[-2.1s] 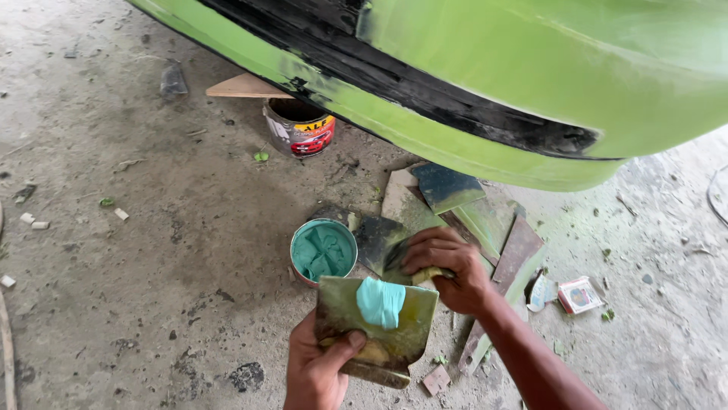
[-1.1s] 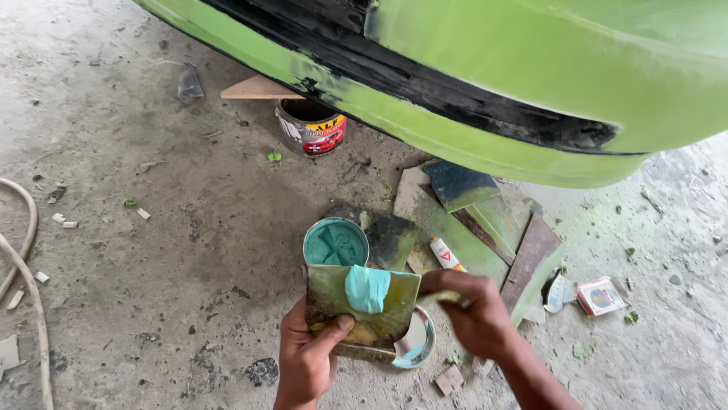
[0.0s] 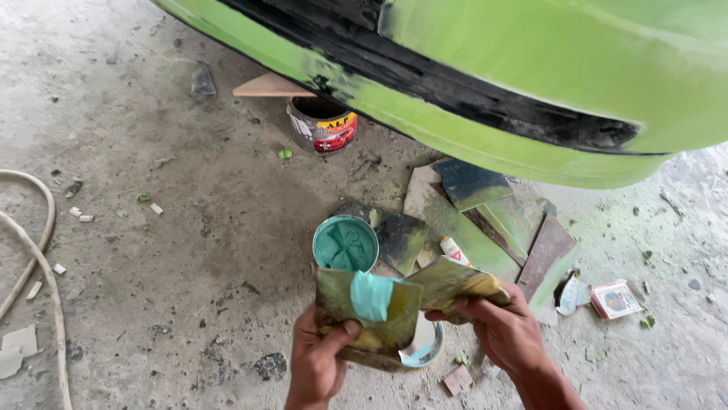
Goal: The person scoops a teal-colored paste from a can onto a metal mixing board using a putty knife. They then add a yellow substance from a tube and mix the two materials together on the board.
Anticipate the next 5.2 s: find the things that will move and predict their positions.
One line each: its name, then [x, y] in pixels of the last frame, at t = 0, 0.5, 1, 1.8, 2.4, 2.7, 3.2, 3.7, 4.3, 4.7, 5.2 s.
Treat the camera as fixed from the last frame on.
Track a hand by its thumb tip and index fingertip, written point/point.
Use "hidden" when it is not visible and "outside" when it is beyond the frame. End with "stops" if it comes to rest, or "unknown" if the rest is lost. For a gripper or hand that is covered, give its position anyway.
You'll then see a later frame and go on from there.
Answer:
metal mixing board with teal paste: [366, 317] [372, 321] [361, 312] [409, 304] [423, 312] [382, 307] [367, 302] [354, 298] [362, 303] [356, 296] [380, 306]
putty knife with yellowish handle: [455, 286] [452, 278] [440, 300] [503, 303] [448, 286] [464, 245] [455, 269] [456, 264] [469, 272] [446, 292] [472, 263]
left hand: [354, 327]/[355, 306] [359, 332]/[359, 302] [345, 326]/[343, 297] [388, 317]/[405, 295] [406, 322]/[416, 293] [367, 320]/[364, 288] [354, 315]/[354, 286] [339, 312]/[338, 285] [348, 313]/[349, 283] [341, 309]/[339, 278] [368, 318]/[370, 292]
right hand: [459, 305]/[450, 300] [463, 291]/[450, 264] [451, 305]/[421, 287] [476, 293]/[443, 282] [443, 272]/[432, 260] [483, 246]/[483, 225] [461, 280]/[451, 260] [465, 278]/[460, 278] [478, 282]/[476, 274] [443, 294]/[431, 285] [478, 278]/[481, 249]

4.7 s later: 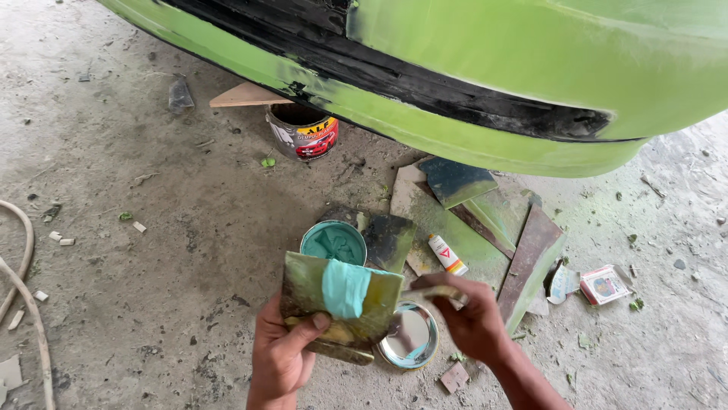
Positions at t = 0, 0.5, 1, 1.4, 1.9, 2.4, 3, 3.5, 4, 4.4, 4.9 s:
metal mixing board with teal paste: [339, 304] [364, 312] [339, 310] [392, 308] [405, 314] [370, 311] [378, 327] [354, 315] [361, 314] [365, 311] [343, 308]
putty knife with yellowish handle: [430, 293] [454, 261] [435, 279] [486, 290] [469, 306] [452, 257] [432, 286] [449, 254] [450, 269] [454, 255] [449, 283]
left hand: [324, 318]/[321, 287] [353, 324]/[354, 298] [325, 325]/[321, 288] [381, 318]/[395, 303] [393, 322]/[409, 304] [355, 324]/[363, 294] [358, 332]/[361, 298] [338, 324]/[342, 291] [345, 324]/[344, 289] [351, 323]/[347, 292] [328, 322]/[328, 293]
right hand: [426, 294]/[414, 287] [461, 276]/[462, 247] [433, 282]/[417, 275] [459, 270]/[437, 265] [431, 282]/[414, 280] [468, 247]/[469, 231] [441, 280]/[441, 266] [469, 246]/[470, 233] [464, 273]/[471, 257] [480, 259]/[479, 235] [461, 271]/[469, 241]

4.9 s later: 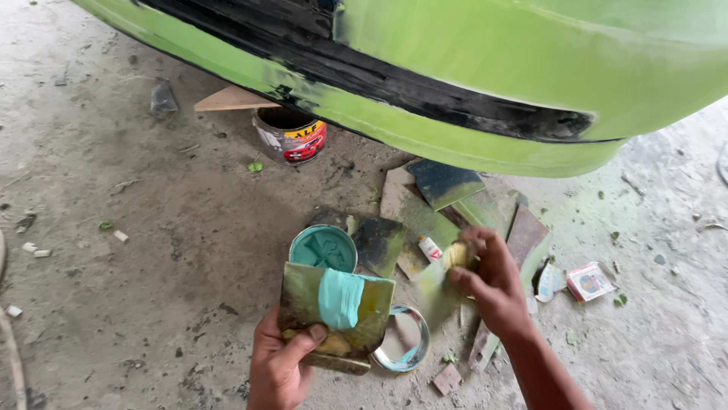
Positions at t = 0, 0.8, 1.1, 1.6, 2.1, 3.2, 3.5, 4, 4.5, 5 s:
metal mixing board with teal paste: [336, 314] [387, 329] [367, 335] [337, 342] [289, 345] [285, 343] [297, 333] [306, 334] stops
putty knife with yellowish handle: [441, 286] [415, 296] [364, 264] [314, 296] [254, 304] [249, 303] [259, 294] [269, 295] [274, 291] [275, 289]
round can lid, yellow top and silver underside: [399, 338] [399, 338] [399, 338] [398, 326] [392, 277] [317, 260] stops
small white hardener tube: [431, 249] [431, 249] [431, 249] [431, 249] [431, 249] [430, 253] [403, 282] [364, 294] stops
left hand: [320, 330]/[319, 300] [372, 342]/[385, 329] [359, 350]/[336, 295] [327, 357]/[327, 341] [281, 361]/[270, 340] [282, 362]/[268, 337] [294, 352]/[288, 328] [307, 351]/[302, 319] [305, 344]/[291, 305] [306, 345]/[295, 309]
right hand: [453, 274]/[460, 244] [402, 279]/[401, 275] [388, 279]/[391, 277] [418, 303]/[419, 307] [422, 279]/[421, 254] [422, 259]/[429, 241] [403, 269]/[383, 278] [362, 303]/[371, 305] [362, 299]/[370, 299] [359, 298]/[368, 301]

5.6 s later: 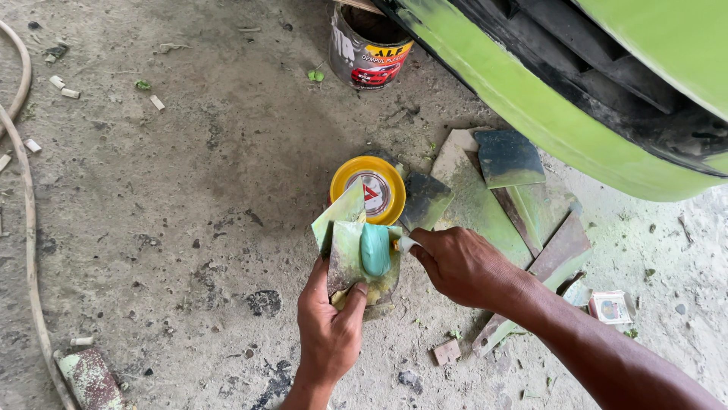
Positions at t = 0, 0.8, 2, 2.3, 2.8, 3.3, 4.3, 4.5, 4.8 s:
metal mixing board with teal paste: [364, 265] [365, 262] [454, 257] [604, 237] [662, 285] [710, 298] outside outside [708, 334]
putty knife with yellowish handle: [339, 212] [340, 207] [438, 176] [676, 255] outside outside outside outside outside
small white hardener tube: [407, 244] [403, 241] [354, 227] [354, 227] hidden hidden hidden hidden hidden
left hand: [359, 281]/[356, 243] [361, 279]/[353, 234] [435, 269]/[435, 228] [591, 247]/[591, 221] [658, 291]/[651, 266] [712, 313]/[695, 283] outside outside [699, 333]/[697, 304]
right hand: [413, 249]/[421, 256] [411, 247]/[417, 249] [509, 206]/[436, 229] [701, 277]/[673, 254] outside outside outside outside outside

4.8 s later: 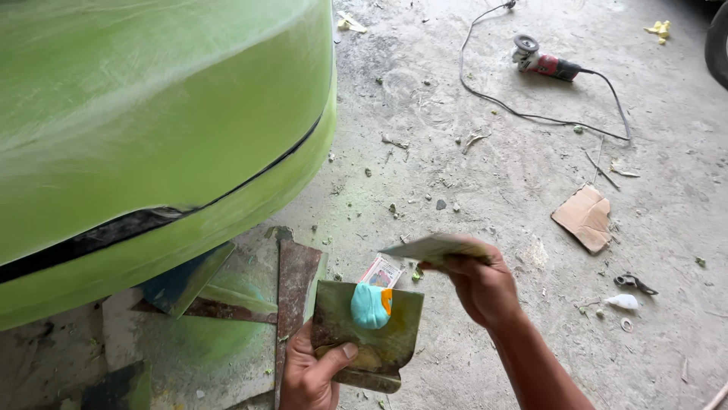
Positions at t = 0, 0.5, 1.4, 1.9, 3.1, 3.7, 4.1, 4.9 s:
metal mixing board with teal paste: [365, 330] [352, 329] [341, 321] [402, 320] [349, 301] [373, 311] [380, 320] [372, 319]
putty knife with yellowish handle: [438, 248] [441, 285] [435, 296] [460, 300] [440, 280] [413, 290] [447, 272] [442, 271]
left hand: [352, 345]/[344, 307] [336, 342]/[322, 305] [327, 341]/[328, 309] [389, 332]/[407, 298] [352, 320]/[344, 289] [381, 336]/[367, 293] [376, 336]/[373, 303] [363, 334]/[348, 293]
right hand: [446, 265]/[436, 240] [442, 286]/[424, 283] [427, 306]/[412, 299] [445, 281]/[435, 263] [452, 280]/[448, 261] [412, 284]/[412, 274] [459, 275]/[451, 266] [454, 284]/[446, 266]

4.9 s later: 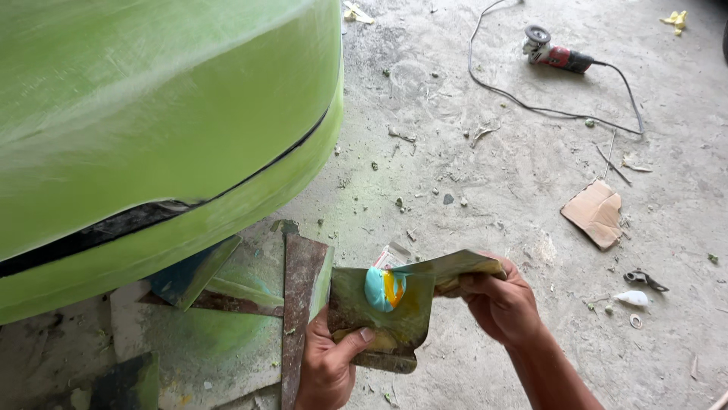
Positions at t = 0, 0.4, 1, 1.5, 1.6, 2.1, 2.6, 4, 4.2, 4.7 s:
metal mixing board with teal paste: [379, 315] [376, 319] [372, 308] [378, 317] [374, 314] [358, 299] [352, 301] [369, 307] [369, 323] [381, 315]
putty knife with yellowish handle: [452, 269] [446, 298] [423, 281] [435, 287] [422, 294] [437, 267] [396, 300] [413, 281] [410, 281] [410, 271]
left hand: [370, 331]/[355, 289] [364, 332]/[362, 299] [376, 328]/[356, 279] [375, 330]/[372, 296] [378, 328]/[372, 291] [357, 315]/[347, 286] [364, 313]/[354, 281] [386, 326]/[362, 277] [390, 329]/[380, 281] [374, 334]/[379, 295]
right hand: [464, 282]/[456, 264] [447, 285]/[426, 286] [420, 276]/[420, 277] [476, 302]/[444, 288] [442, 303]/[423, 303] [447, 276]/[434, 257] [420, 314]/[389, 294] [411, 276]/[415, 280] [414, 280]/[419, 276] [427, 271]/[409, 278]

